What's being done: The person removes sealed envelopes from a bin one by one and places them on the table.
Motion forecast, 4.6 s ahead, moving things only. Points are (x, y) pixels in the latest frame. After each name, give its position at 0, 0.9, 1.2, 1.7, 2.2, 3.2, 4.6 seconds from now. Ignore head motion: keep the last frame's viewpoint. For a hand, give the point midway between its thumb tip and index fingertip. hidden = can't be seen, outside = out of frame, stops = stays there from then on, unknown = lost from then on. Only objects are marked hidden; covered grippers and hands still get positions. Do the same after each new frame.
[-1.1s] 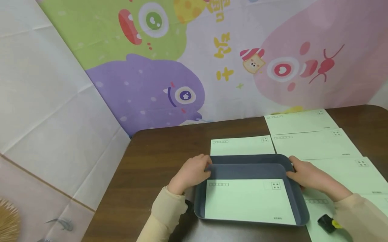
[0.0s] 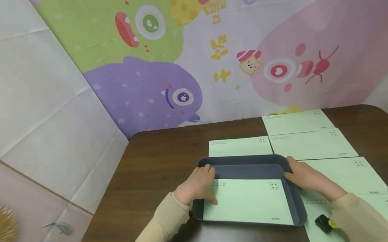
pale green envelope: (246, 200) (246, 199) (246, 199) (248, 191) (249, 191) (236, 176) (195, 138)
left hand: (212, 187) (212, 186) (214, 177) (210, 172) (211, 173) (203, 173) (170, 149)

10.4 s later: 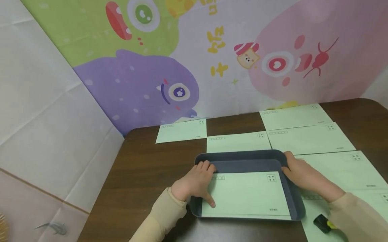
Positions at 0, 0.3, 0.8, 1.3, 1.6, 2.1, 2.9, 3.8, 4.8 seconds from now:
pale green envelope: (244, 194) (245, 192) (244, 190) (243, 189) (239, 177) (231, 165) (217, 156) (199, 145) (169, 148)
left hand: (211, 186) (211, 184) (210, 178) (209, 177) (206, 171) (202, 161) (188, 145) (168, 142) (144, 140)

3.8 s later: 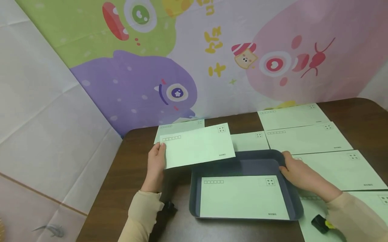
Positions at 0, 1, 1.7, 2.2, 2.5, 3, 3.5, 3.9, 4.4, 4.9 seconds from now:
pale green envelope: (197, 146) (167, 149) (177, 149) (178, 150) stops
left hand: (166, 142) (142, 141) (151, 145) (154, 148) (165, 147) (202, 168) (211, 185) (211, 187) (210, 186) (206, 183)

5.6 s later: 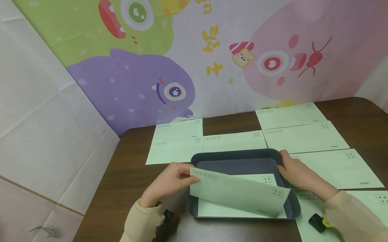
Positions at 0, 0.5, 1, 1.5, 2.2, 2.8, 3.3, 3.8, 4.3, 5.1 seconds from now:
pale green envelope: (238, 192) (209, 167) (172, 162) (146, 163) (162, 174) stops
pale green envelope: (224, 210) (224, 210) (224, 210) (224, 210) (224, 210) (224, 210) (224, 210) (224, 210) (241, 196) (240, 194)
left hand: (198, 178) (177, 148) (142, 147) (121, 153) (137, 161) (140, 171) (145, 168) (192, 171) (207, 189) (206, 182)

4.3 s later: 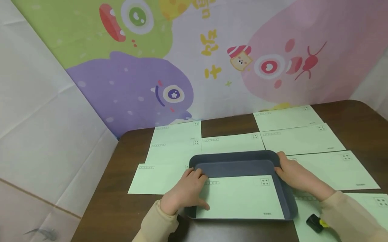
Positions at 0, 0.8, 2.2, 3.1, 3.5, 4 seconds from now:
pale green envelope: (239, 197) (238, 195) (234, 194) (173, 185) (152, 208) (151, 217)
left hand: (205, 190) (204, 184) (199, 171) (147, 162) (134, 178) (133, 192)

